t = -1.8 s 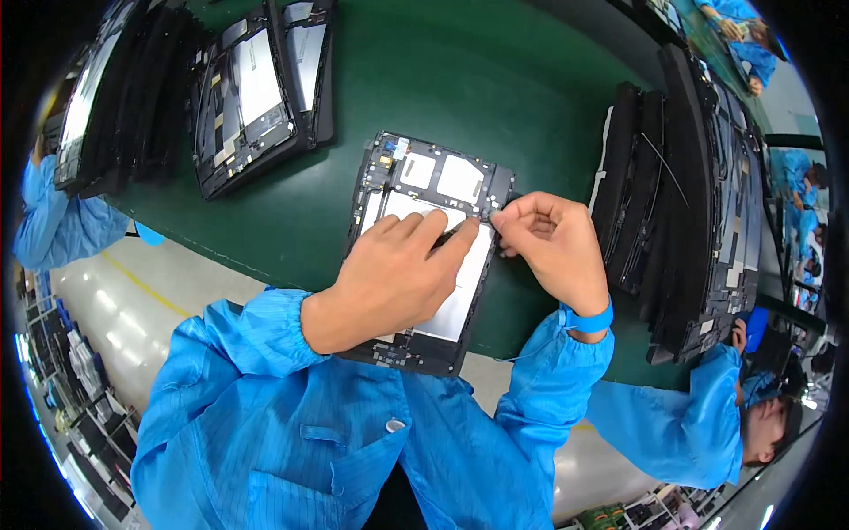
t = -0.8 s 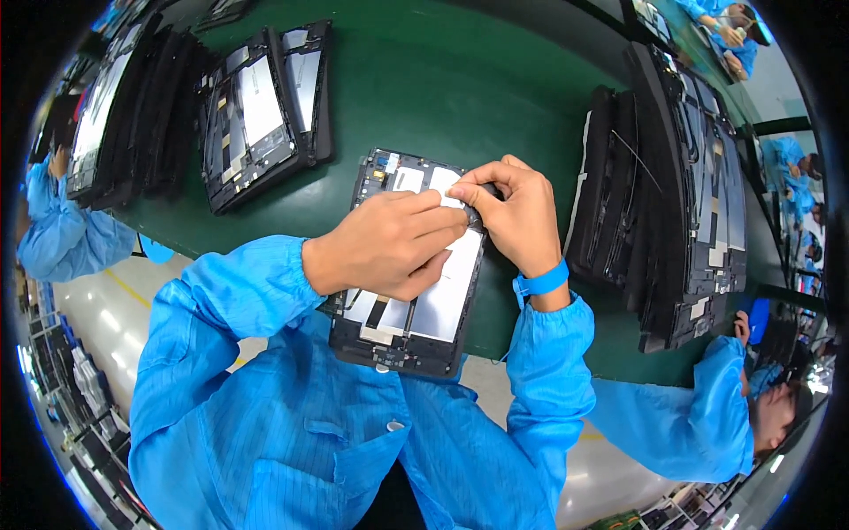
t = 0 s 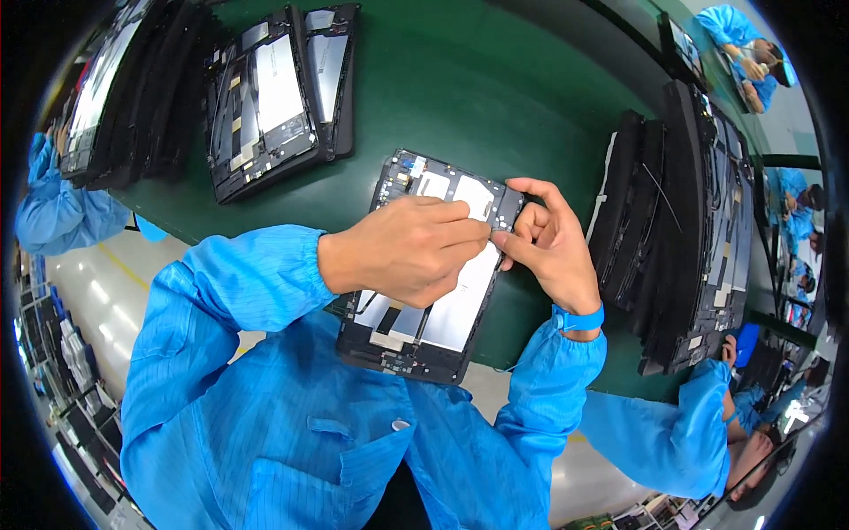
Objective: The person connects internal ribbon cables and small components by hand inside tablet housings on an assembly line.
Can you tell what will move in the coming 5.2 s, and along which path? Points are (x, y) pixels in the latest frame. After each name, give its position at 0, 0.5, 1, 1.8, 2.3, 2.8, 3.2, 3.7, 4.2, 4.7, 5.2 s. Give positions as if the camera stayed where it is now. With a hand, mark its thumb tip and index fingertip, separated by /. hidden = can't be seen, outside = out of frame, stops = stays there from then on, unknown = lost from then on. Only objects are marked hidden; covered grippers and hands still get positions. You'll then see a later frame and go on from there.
left hand: (447, 259)/(477, 242) (404, 257)/(434, 225) (342, 296)/(361, 287) (348, 298)/(361, 283) (358, 291)/(365, 274) (365, 271)/(369, 257) (360, 273)/(369, 258) (373, 261)/(372, 238) (377, 244)/(378, 225) (378, 236)/(391, 201) (381, 253)/(396, 200)
right hand: (492, 238)/(506, 184) (508, 239)/(521, 195) (410, 271)/(410, 262) (409, 240)/(410, 234) (410, 233)/(414, 229) (411, 231)/(413, 226) (423, 201)/(428, 197) (419, 193)/(428, 192) (418, 194)/(428, 190) (434, 186)/(436, 175) (420, 188)/(427, 179)

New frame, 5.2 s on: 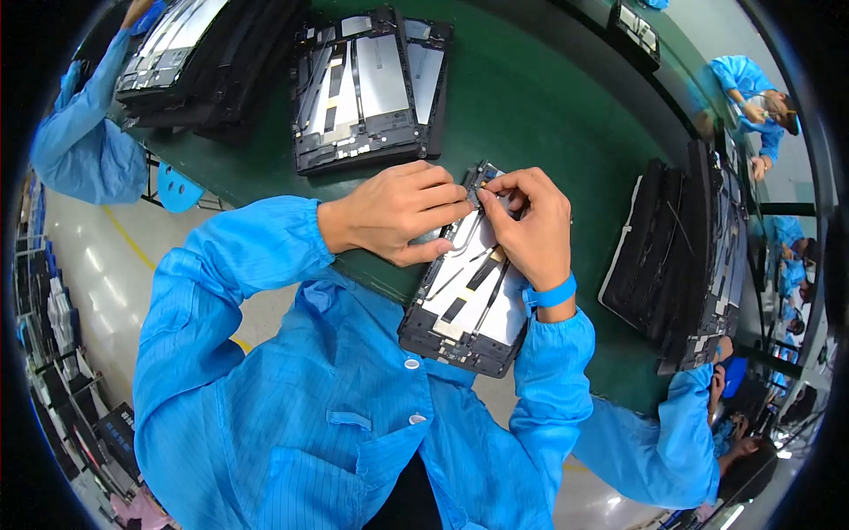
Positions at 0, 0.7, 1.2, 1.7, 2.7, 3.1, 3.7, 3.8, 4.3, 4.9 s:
open tablet housing on black foam pad: (480, 269) (558, 125) (572, 35) (530, 31) (530, 31) (530, 31) (530, 31) (530, 31) (530, 31) hidden
open tablet housing on black foam pad: (719, 254) (720, 278) (716, 244) (569, 285) (473, 278) (470, 280) stops
left hand: (445, 248)/(466, 203) (517, 179)/(549, 149) (557, 85)/(591, 74) (493, 170)/(509, 136) (443, 223)/(474, 171) (450, 225)/(473, 177) (453, 229)/(467, 181) (454, 230)/(471, 180) stops
right hand: (486, 197)/(493, 191) (651, 341)/(692, 335) (684, 306)/(723, 277) (490, 367)/(472, 328) (519, 210)/(527, 202) (523, 209)/(534, 210) (524, 204)/(536, 207) (525, 204)/(537, 208) (534, 245)/(547, 235) (518, 238)/(532, 239)

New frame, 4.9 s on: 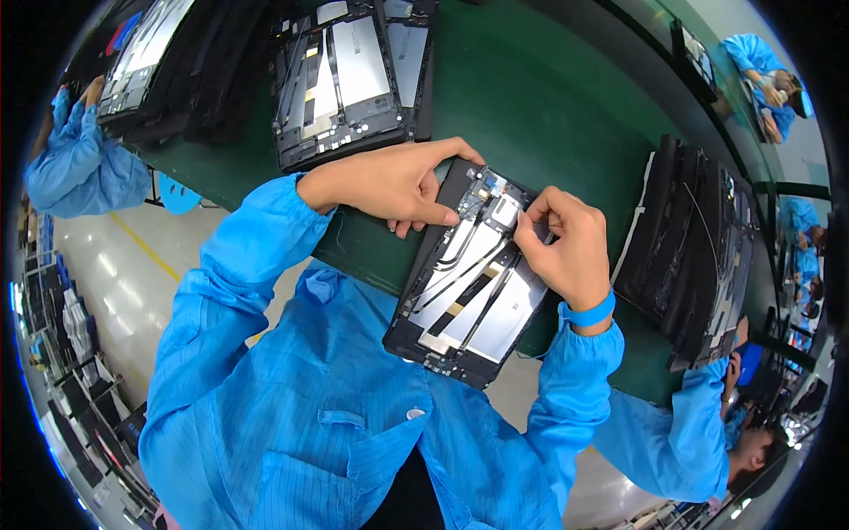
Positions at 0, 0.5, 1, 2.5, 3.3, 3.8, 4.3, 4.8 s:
left hand: (452, 222)/(474, 166) (455, 222)/(473, 166) (459, 221)/(473, 168) (465, 240)/(464, 217) (470, 306)/(483, 270) (491, 331)/(504, 318) (495, 309)/(524, 295) (504, 321)/(515, 294)
right hand: (523, 224)/(538, 224) (527, 248)/(538, 243) (536, 256)/(544, 251) (528, 274)/(536, 271) (556, 280)/(567, 280) (553, 283)/(567, 282) (556, 285)/(567, 285) (547, 247)/(556, 247)

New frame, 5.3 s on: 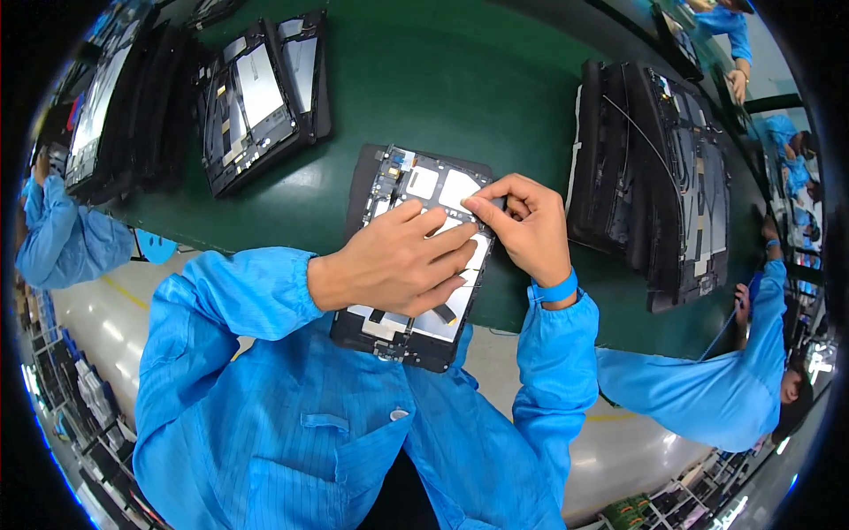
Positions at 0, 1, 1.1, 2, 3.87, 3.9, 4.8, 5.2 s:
open tablet housing on black foam pad: (417, 258) (417, 255) (412, 256) (411, 255) (374, 261) (374, 260) (383, 259) (387, 257)
left hand: (447, 280)/(468, 249) (450, 268)/(466, 244) (451, 269)/(466, 245) (466, 272)/(465, 247) (347, 295)/(348, 281) (348, 293)/(349, 279) (355, 282)/(355, 261) (358, 269)/(360, 248)
right hand: (470, 206)/(478, 199) (482, 233)/(481, 194) (482, 234)/(480, 199) (493, 228)/(520, 230) (389, 263)/(382, 253) (388, 263)/(380, 253) (406, 232)/(396, 215) (413, 230)/(400, 213)

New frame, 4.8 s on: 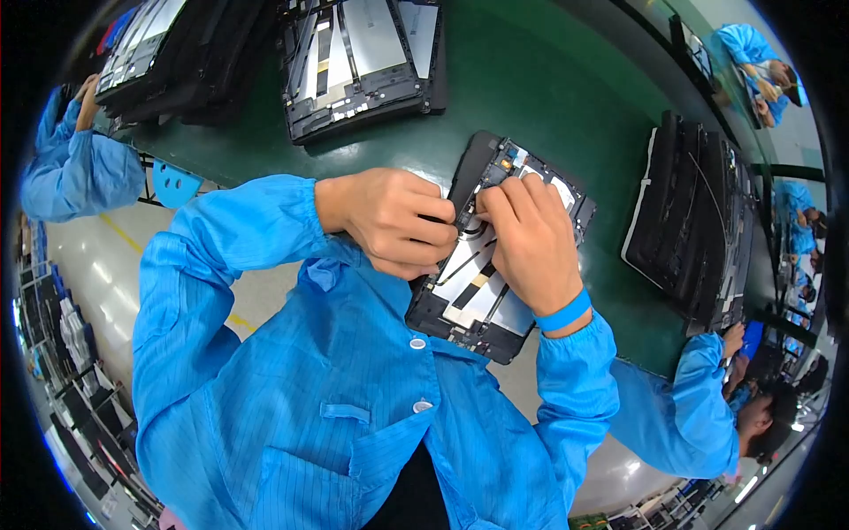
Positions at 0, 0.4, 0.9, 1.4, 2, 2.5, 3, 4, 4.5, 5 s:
open tablet housing on black foam pad: (497, 249) (499, 248) (503, 247) (504, 246) (506, 247) (506, 245) (584, 126) outside stops
open tablet housing on black foam pad: (732, 238) (732, 238) (732, 238) (732, 238) (732, 238) (732, 238) (732, 238) (725, 242) (729, 208) (479, 260)
left hand: (433, 264)/(439, 243) (438, 251)/(446, 231) (435, 263)/(448, 233) (451, 241)/(451, 217) (464, 213)/(479, 184) (454, 275)/(483, 219) (519, 177)/(556, 145) (721, 219)/(696, 159) (716, 190)/(695, 101) (439, 251)/(449, 151)
right hand: (493, 224)/(490, 206) (497, 223)/(493, 205) (498, 224)/(495, 208) (498, 208)/(497, 196) (506, 188)/(509, 181) (510, 187)/(513, 180) (611, 441)/(673, 438) (726, 304)/(718, 311) (715, 300)/(726, 292) (531, 216)/(536, 187)

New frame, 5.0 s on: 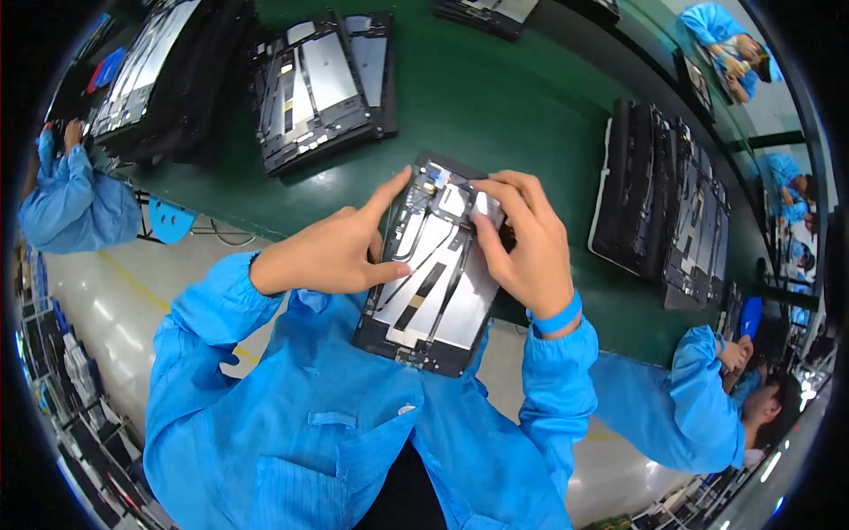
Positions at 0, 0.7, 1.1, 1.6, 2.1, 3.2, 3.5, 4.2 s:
left hand: (402, 262)/(405, 170) (403, 217)/(426, 158) (404, 223)/(429, 159) (403, 223)/(430, 159) (400, 224)/(432, 161) (404, 241)/(411, 219) (402, 233)/(411, 214) (437, 239)/(460, 180)
right hand: (484, 219)/(483, 191) (462, 199)/(469, 191) (461, 209)/(470, 202) (462, 220)/(471, 215) (460, 232)/(466, 228) (458, 250)/(460, 243) (483, 246)/(491, 241) (511, 263)/(521, 269)

